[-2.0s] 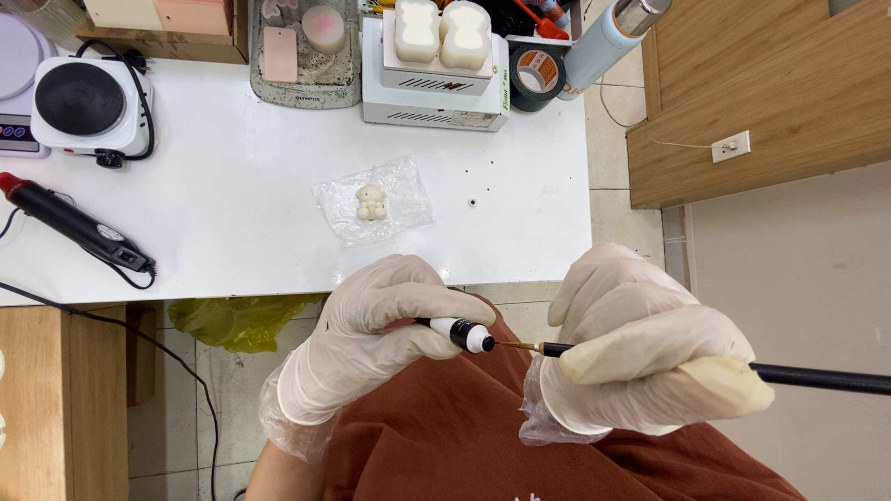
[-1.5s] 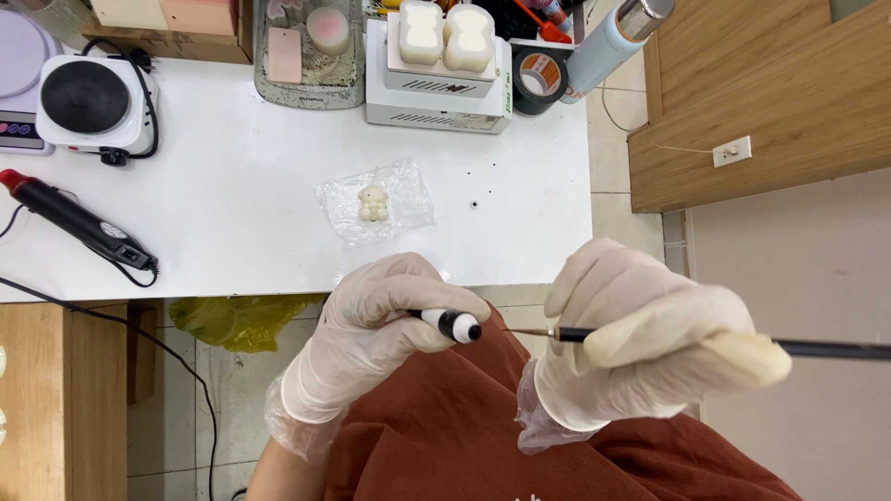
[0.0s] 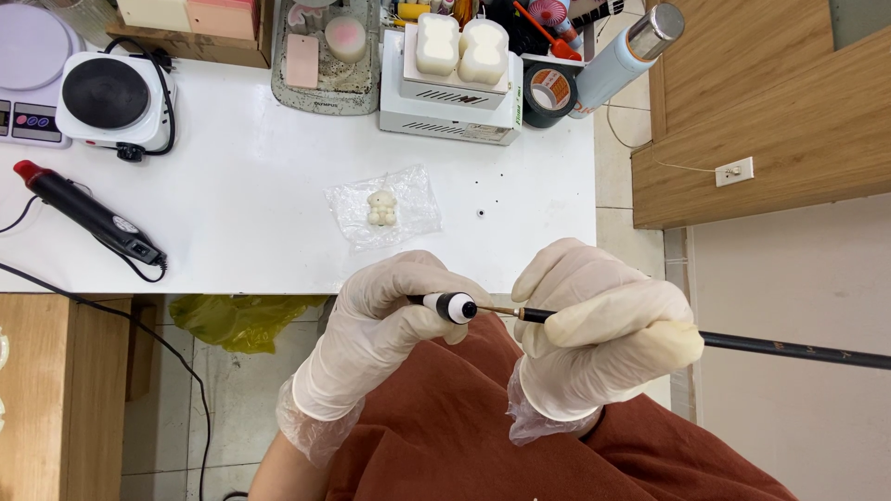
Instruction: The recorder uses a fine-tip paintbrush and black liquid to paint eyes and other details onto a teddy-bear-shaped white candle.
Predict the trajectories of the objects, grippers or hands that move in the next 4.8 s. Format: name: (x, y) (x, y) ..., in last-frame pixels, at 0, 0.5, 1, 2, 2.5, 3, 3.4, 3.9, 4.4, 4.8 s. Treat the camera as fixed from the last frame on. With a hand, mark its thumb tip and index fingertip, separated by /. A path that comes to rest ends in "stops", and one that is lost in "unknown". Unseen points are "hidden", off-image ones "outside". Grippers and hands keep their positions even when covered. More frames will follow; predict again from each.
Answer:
black fine-tip paintbrush: (696, 337) (699, 334) (702, 310) (613, 289) (616, 282) (617, 279) (611, 281) (610, 293) (613, 287) (617, 281)
black paint tube: (443, 305) (444, 303) (445, 298) (453, 157) stops
left hand: (444, 317)/(470, 301) (439, 318)/(472, 299) (444, 312)/(469, 301) (463, 168)/(424, 188) (468, 178)/(432, 187) (469, 169)/(428, 190) (471, 168)/(432, 179) (471, 172)/(435, 178) (471, 173)/(432, 184) (469, 174)/(431, 185)
right hand: (648, 345)/(580, 330) (636, 330)/(573, 327) (689, 325)/(597, 317) (578, 273)/(534, 274) (570, 258)/(533, 259) (563, 251)/(527, 257) (572, 265)/(534, 259) (549, 269)/(532, 258) (548, 261)/(529, 254) (549, 253)/(531, 254)

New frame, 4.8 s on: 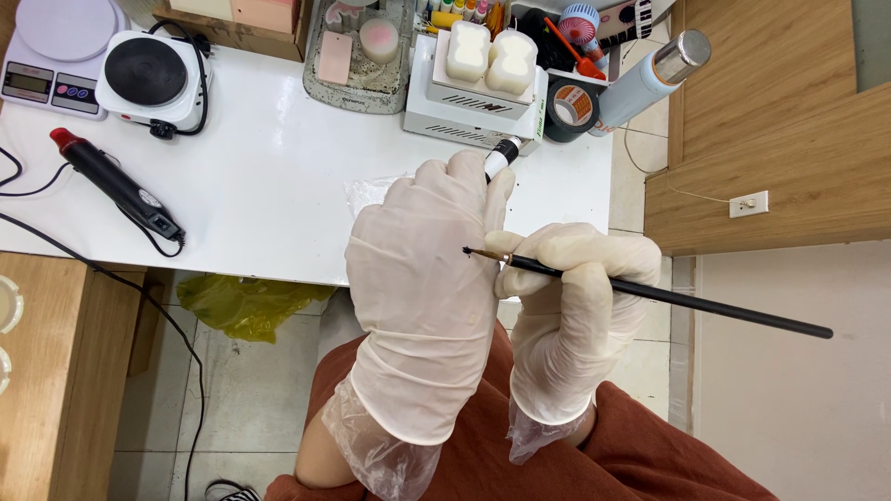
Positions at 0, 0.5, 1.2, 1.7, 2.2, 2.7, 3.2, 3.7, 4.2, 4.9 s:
black fine-tip paintbrush: (649, 292) (645, 285) (597, 238) (500, 248) (509, 238) (572, 244) (564, 257) (572, 261) (580, 254) (612, 247)
black paint tube: (497, 161) (495, 162) (426, 212) (471, 241) (479, 232) (463, 237) (465, 247) (466, 259) (479, 264) (487, 247)
small white tube cap: (511, 222) (511, 222) (511, 222) (503, 225) (513, 214) (554, 190) (526, 219) (530, 235) (535, 240) (536, 226)
left hand: (508, 179)/(469, 185) (505, 177)/(468, 187) (443, 219)/(441, 206) (475, 247)/(486, 251) (482, 235)/(495, 246) (473, 244)/(482, 235) (477, 256)/(481, 240) (474, 272)/(477, 256) (490, 281)/(492, 256) (499, 267)/(502, 246)
right hand: (584, 260)/(564, 260) (586, 253)/(567, 258) (573, 213)/(603, 218) (483, 238)/(502, 229) (496, 223)/(508, 230) (516, 222)/(565, 206) (500, 254)/(537, 231) (510, 269)/(540, 242) (522, 275)/(552, 250) (545, 215)/(574, 195)

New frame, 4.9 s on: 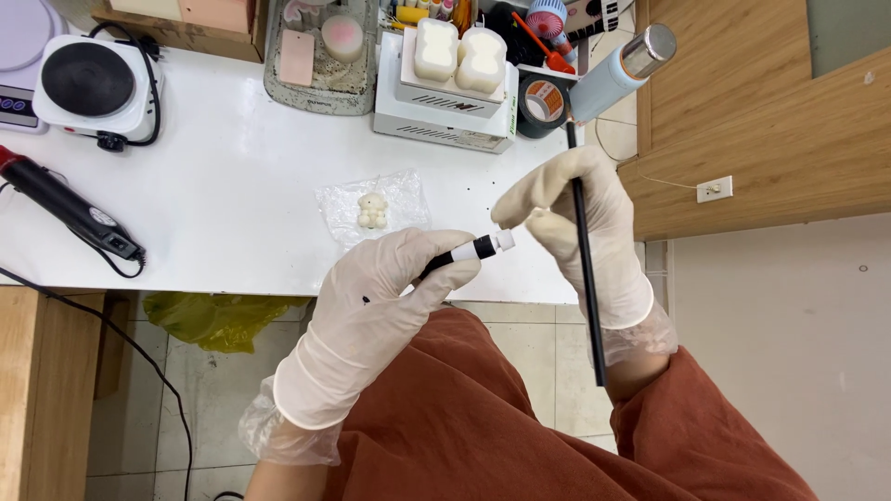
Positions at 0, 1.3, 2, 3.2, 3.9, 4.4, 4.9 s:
black fine-tip paintbrush: (585, 248) (509, 240) (521, 243) (523, 251) (527, 221) (484, 204) (480, 190)
black paint tube: (459, 253) (434, 245) (423, 244) (426, 234) (265, 230) (272, 213) (262, 224)
small white tube cap: (504, 239) (456, 235) hidden hidden hidden hidden hidden
left hand: (472, 274)/(475, 252) (448, 254)/(454, 251) (436, 250)/(441, 249) (447, 245)/(429, 217) (279, 227)/(262, 223) (320, 214)/(294, 194) (388, 231)/(363, 186)
right hand: (517, 217)/(545, 196) (456, 203)/(482, 202) (460, 218)/(490, 210) (458, 213)/(500, 210) (529, 182)/(476, 181) (486, 179)/(452, 185) (489, 169)/(459, 174)

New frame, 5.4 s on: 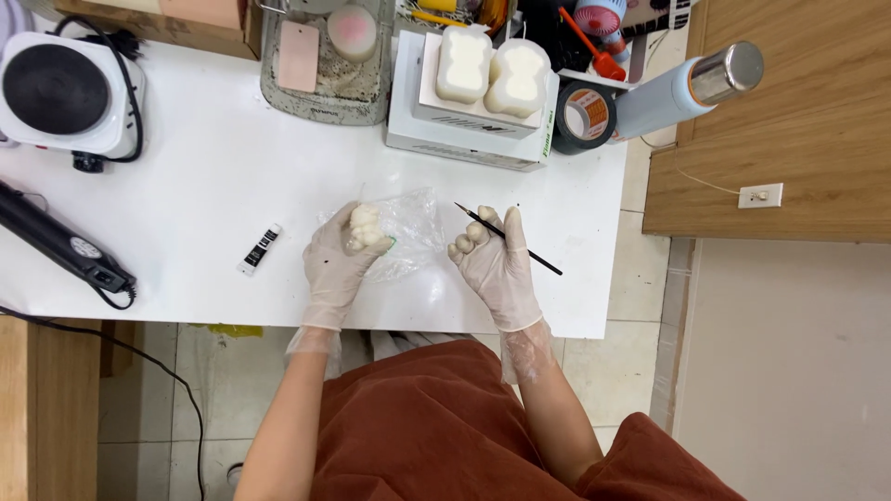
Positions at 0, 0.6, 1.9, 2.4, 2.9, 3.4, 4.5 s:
black fine-tip paintbrush: (508, 238) (602, 322) outside outside outside outside outside
white teddy bear candle: (365, 228) (363, 339) outside outside outside outside outside
left hand: (396, 246)/(358, 205) (414, 408)/(332, 276) outside outside outside outside outside
right hand: (517, 215)/(484, 218) (588, 316)/(541, 316) outside outside outside outside outside

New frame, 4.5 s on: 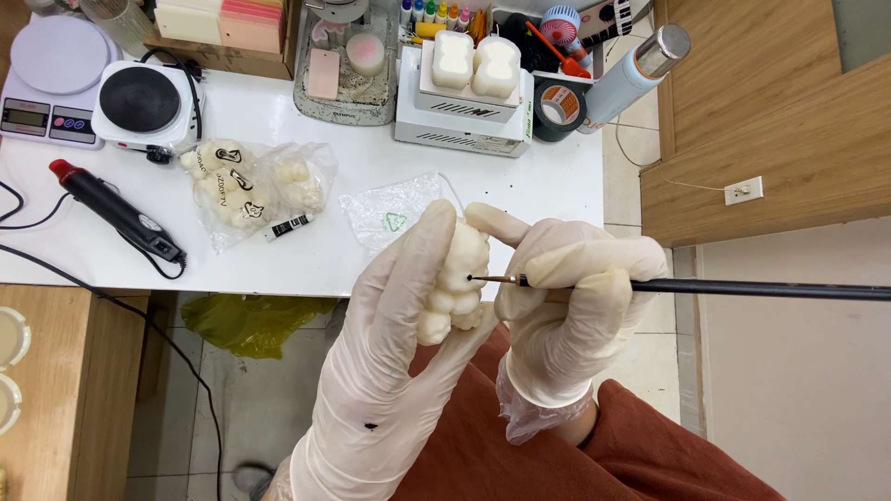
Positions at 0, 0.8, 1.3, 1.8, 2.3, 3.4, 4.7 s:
black fine-tip paintbrush: (689, 285) (691, 281) (691, 283) (691, 283) (688, 277) (686, 288) (676, 299)
left hand: (482, 334)/(445, 235) (485, 335)/(437, 226) (489, 334)/(435, 217) (493, 336)/(432, 215) (495, 340)/(433, 213) (506, 358)/(444, 202) (514, 356)/(426, 211)
right hand: (615, 272)/(551, 278) (618, 265)/(551, 274) (606, 257)/(551, 268) (606, 255)/(544, 272) (607, 263)/(540, 271) (606, 266)/(584, 270) (597, 280)/(561, 277)

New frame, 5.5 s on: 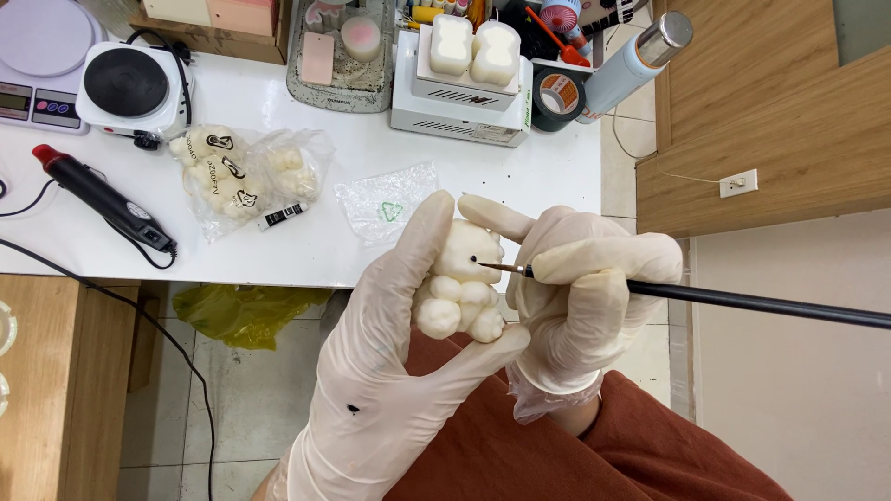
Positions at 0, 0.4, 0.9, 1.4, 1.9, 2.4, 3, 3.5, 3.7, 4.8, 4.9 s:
black fine-tip paintbrush: (689, 294) (685, 297) (687, 291) (686, 294) (686, 294) (687, 293) (690, 286) (698, 277) (697, 273) (695, 262) (695, 260)
right hand: (615, 273)/(568, 266) (600, 281)/(558, 271) (612, 270)/(565, 268) (592, 255)/(546, 281) (598, 263)/(554, 270) (600, 266)/(568, 268) (606, 250)/(572, 262) (637, 263)/(583, 263) (636, 272)/(584, 262) (627, 246)/(582, 250) (632, 251)/(583, 255)

